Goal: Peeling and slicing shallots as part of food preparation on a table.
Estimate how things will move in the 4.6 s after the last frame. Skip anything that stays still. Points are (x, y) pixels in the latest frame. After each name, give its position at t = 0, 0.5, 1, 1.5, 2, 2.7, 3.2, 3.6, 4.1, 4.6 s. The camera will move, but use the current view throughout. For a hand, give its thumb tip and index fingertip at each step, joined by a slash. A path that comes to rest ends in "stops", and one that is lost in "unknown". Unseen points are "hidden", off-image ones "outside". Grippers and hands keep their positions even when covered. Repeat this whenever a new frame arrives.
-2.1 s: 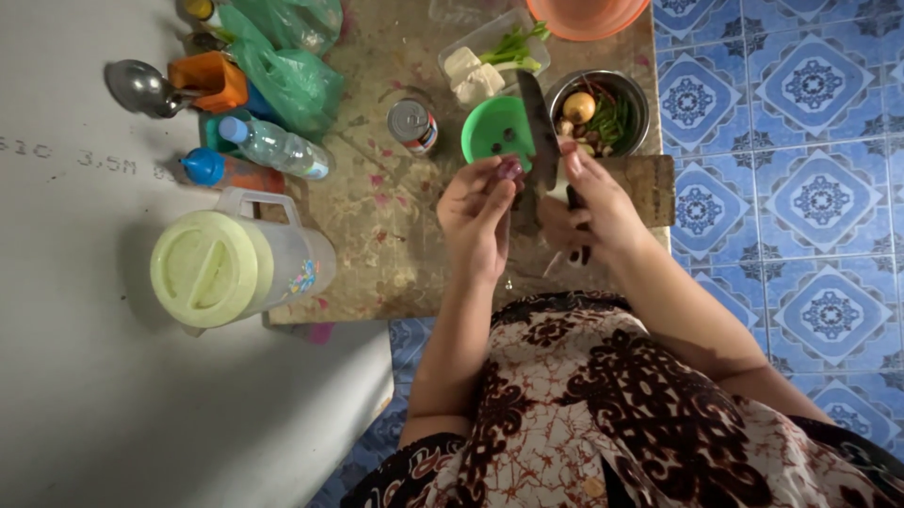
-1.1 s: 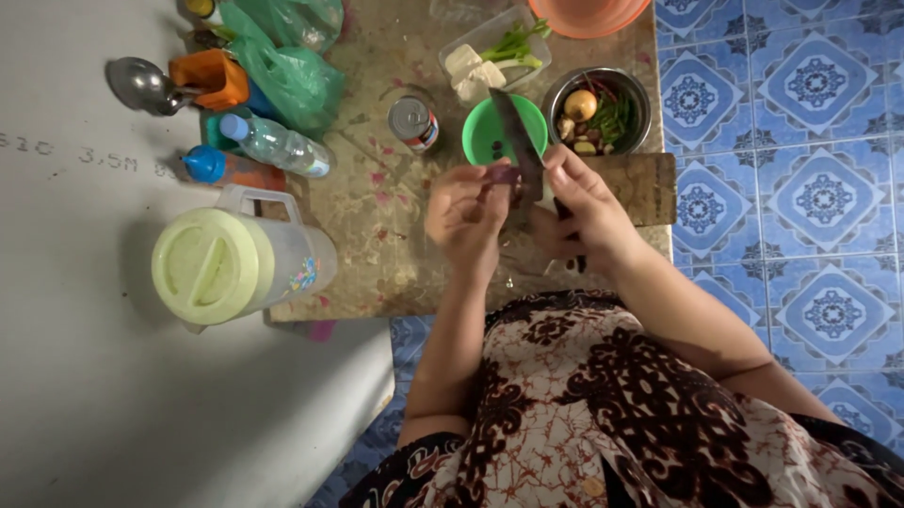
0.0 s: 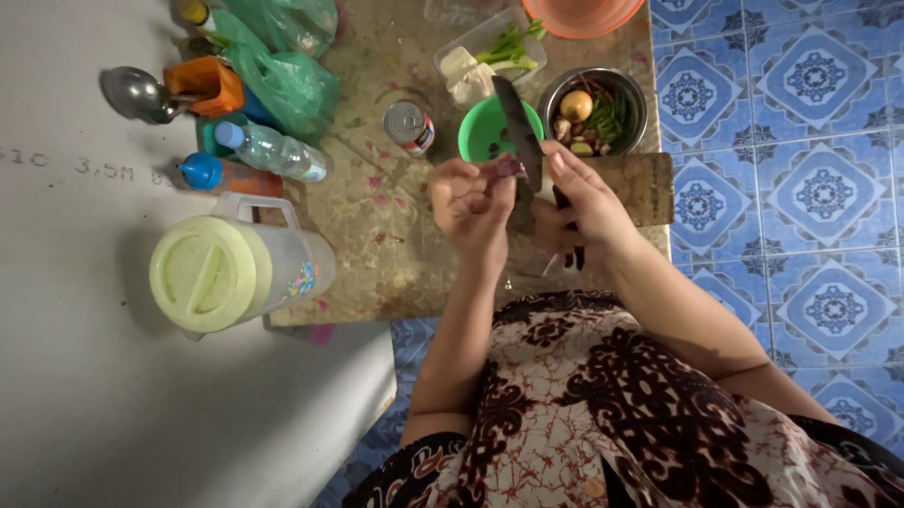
kitchen knife with black handle: (538, 167) (544, 171) (541, 199) (605, 200) (681, 177) (697, 168) (685, 125) (660, 146) (681, 131) (699, 128)
small purple shallot: (504, 168) (482, 168) (470, 153) (499, 136) hidden hidden hidden hidden hidden hidden
plump reddish-purple shallot: hidden hidden hidden hidden hidden (612, 101) (634, 131) (626, 148) stops
left hand: (506, 180)/(473, 169) (476, 185)/(472, 158) (461, 160)/(465, 143) (504, 141)/(505, 130) (599, 143)/(598, 146) (623, 112)/(628, 99) (634, 149)/(641, 117) (627, 153)/(628, 137) (617, 149)/(626, 126) (629, 146)/(628, 129)
right hand: (555, 155)/(528, 160) (559, 153)/(560, 195) (542, 187)/(538, 188) (602, 173)/(599, 173) (688, 165)/(680, 169) (698, 165)/(691, 162) (655, 140)/(658, 125) (636, 163)/(647, 134) (666, 152)/(652, 138) (673, 155)/(665, 144)

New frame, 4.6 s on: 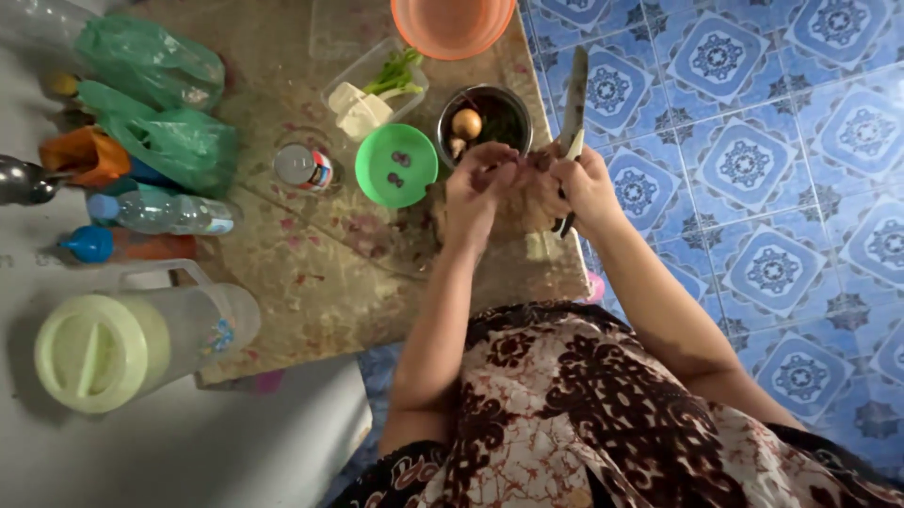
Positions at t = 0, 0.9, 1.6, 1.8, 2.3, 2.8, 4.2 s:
kitchen knife with black handle: (573, 138) (559, 171) (486, 217) (478, 234) (462, 250) (435, 253) (425, 217)
plump reddish-purple shallot: (508, 168) (491, 156) (455, 191) (451, 207) (446, 225) (436, 226) (415, 216)
left hand: (510, 167)/(506, 150) (494, 171)/(482, 144) (458, 206)/(454, 187) (450, 216)/(451, 206) (447, 237)/(442, 210) (431, 241)/(438, 222) (419, 231)/(402, 196)
right hand: (557, 167)/(546, 158) (543, 181)/(552, 156) (497, 230)/(488, 179) (487, 243)/(478, 205) (471, 266)/(468, 218) (445, 275)/(441, 232) (445, 218)/(443, 224)

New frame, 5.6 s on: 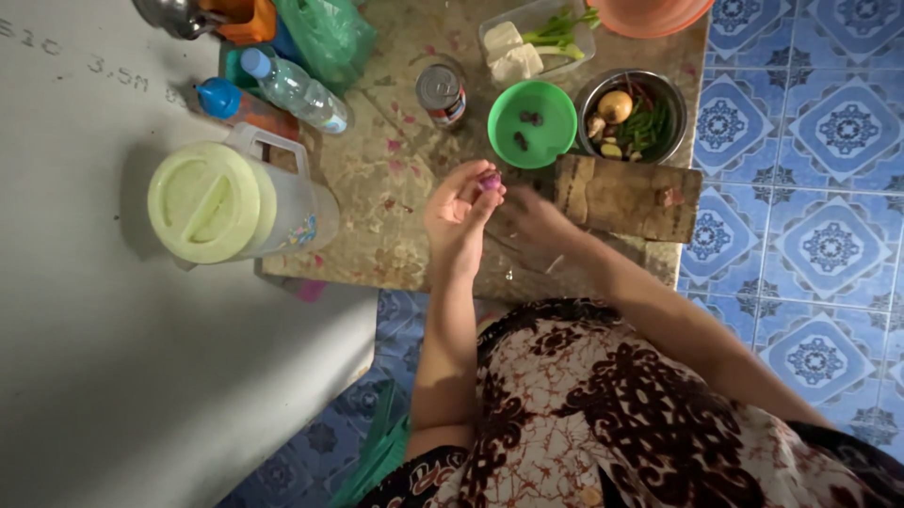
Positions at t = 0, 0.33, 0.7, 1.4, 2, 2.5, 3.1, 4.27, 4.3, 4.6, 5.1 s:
kitchen knife with black handle: hidden (544, 195) (544, 189) (554, 191) (580, 192) (590, 151) (601, 144) (520, 198) (519, 201) (534, 190) (542, 196)
plump reddish-purple shallot: (489, 181) (504, 173) (525, 170) (544, 193) (562, 183) (566, 155) (540, 152) (486, 172) (491, 173) (508, 167) (521, 168)
left hand: (492, 195)/(481, 165) (505, 185)/(497, 159) (528, 185)/(519, 155) (538, 201)/(542, 187) (561, 192)/(518, 164) (561, 166)/(555, 136) (535, 163)/(524, 133) (492, 179)/(483, 152) (497, 182)/(489, 155) (511, 186)/(505, 162) (520, 178)/(516, 151)
right hand: (501, 212)/(505, 188) (551, 195)/(529, 153) (551, 205)/(548, 171) (575, 210)/(575, 203) (588, 193)/(582, 183) (608, 171)/(603, 177) (619, 144)/(615, 159) (534, 209)/(527, 160) (532, 214)/(526, 166) (545, 205)/(539, 165) (545, 213)/(551, 173)

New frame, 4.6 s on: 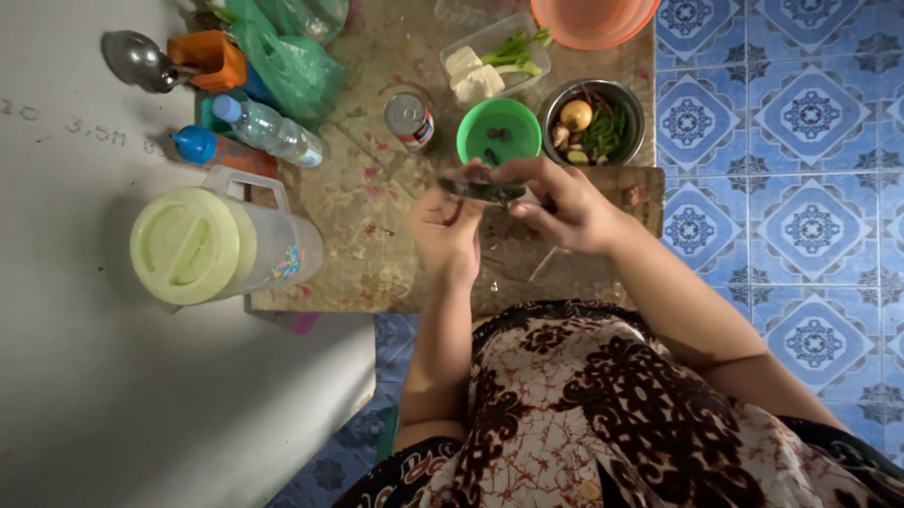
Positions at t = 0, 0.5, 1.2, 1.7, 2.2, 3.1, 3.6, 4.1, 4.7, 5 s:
kitchen knife with black handle: (503, 195) (510, 199) (510, 196) (537, 165) (554, 160) (509, 174) (510, 178) (500, 170) (501, 174) (491, 188)
plump reddish-purple shallot: (476, 175) (488, 175) (500, 178) (517, 176) (504, 181) (487, 174) (486, 161) (478, 163) (455, 158) (460, 165)
left hand: (481, 193)/(472, 170) (489, 184)/(482, 158) (505, 192)/(495, 164) (510, 188)/(509, 160) (506, 196)/(491, 169) (490, 189)/(458, 166) (484, 173)/(443, 151) (483, 174)/(460, 152) (454, 170)/(440, 149) (462, 174)/(444, 158)
right hand: (514, 208)/(505, 170) (515, 216)/(515, 176) (519, 211)/(520, 177) (568, 170)/(560, 176) (549, 177)/(533, 142) (519, 190)/(510, 159) (520, 186)/(502, 150) (516, 174)/(495, 160) (509, 174)/(486, 136) (499, 193)/(473, 152)

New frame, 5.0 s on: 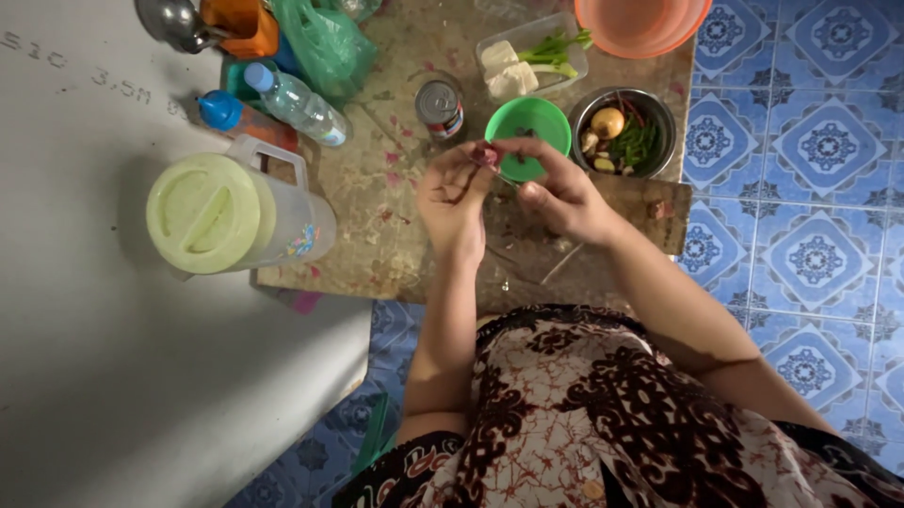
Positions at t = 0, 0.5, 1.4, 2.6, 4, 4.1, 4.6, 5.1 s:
kitchen knife with black handle: (517, 183) (518, 187) (509, 163) (489, 211) (521, 159) (517, 158) (488, 222) (686, 179)
plump reddish-purple shallot: (486, 157) (487, 163) (481, 169) (469, 189) (440, 169) (431, 170) (440, 170) (533, 147)
tiny reddish shallot clove: (660, 210) (660, 210) (660, 210) (660, 210) (660, 210) (660, 210) (660, 210) (691, 191)
left hand: (487, 167)/(471, 148) (489, 178)/(466, 170) (480, 177)/(462, 156) (463, 195)/(451, 187) (432, 182)/(429, 151) (423, 182)/(421, 153) (440, 181)/(429, 160) (548, 142)/(541, 121)
right hand: (525, 189)/(502, 145) (521, 192)/(500, 150) (531, 165)/(509, 164) (503, 224)/(494, 168) (540, 147)/(508, 148) (528, 147)/(507, 152) (481, 238)/(498, 215) (674, 182)/(689, 164)

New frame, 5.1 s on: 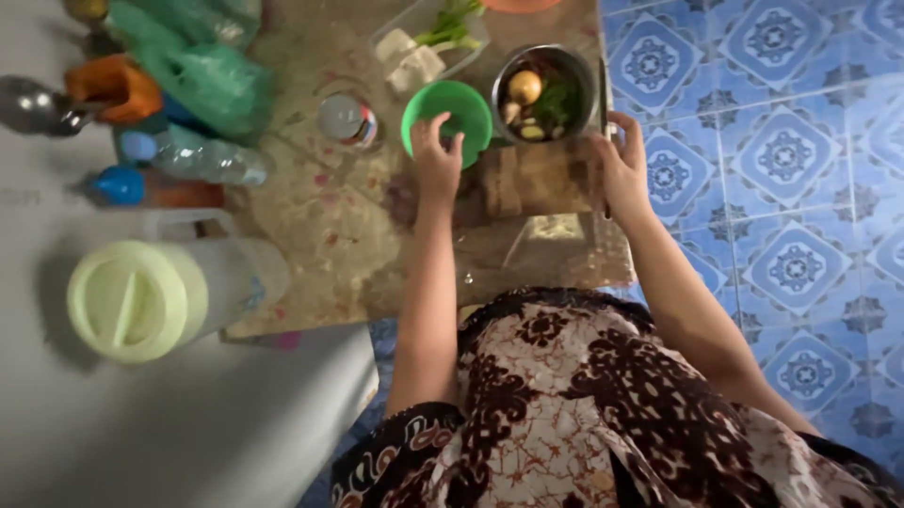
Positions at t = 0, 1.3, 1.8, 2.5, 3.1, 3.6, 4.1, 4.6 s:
kitchen knife with black handle: (606, 134) (569, 150) (472, 158) (449, 154) (431, 193) (427, 191) (423, 194) (419, 197)
tiny reddish shallot clove: (593, 164) (546, 158) (432, 181) (372, 189) (374, 204) stops
left hand: (461, 132)/(447, 113) (531, 155)/(520, 136) (449, 183)/(442, 168) (412, 180)/(395, 158) (408, 184)/(402, 164) (410, 182)/(411, 159) (412, 184)/(406, 164) (417, 191)/(416, 172)
right hand: (595, 141)/(605, 118) (551, 165)/(557, 118) (460, 162)/(451, 152) (442, 174)/(426, 126) (442, 202)/(429, 145) (439, 204)/(421, 155) (439, 207)/(419, 169) (434, 213)/(406, 170)

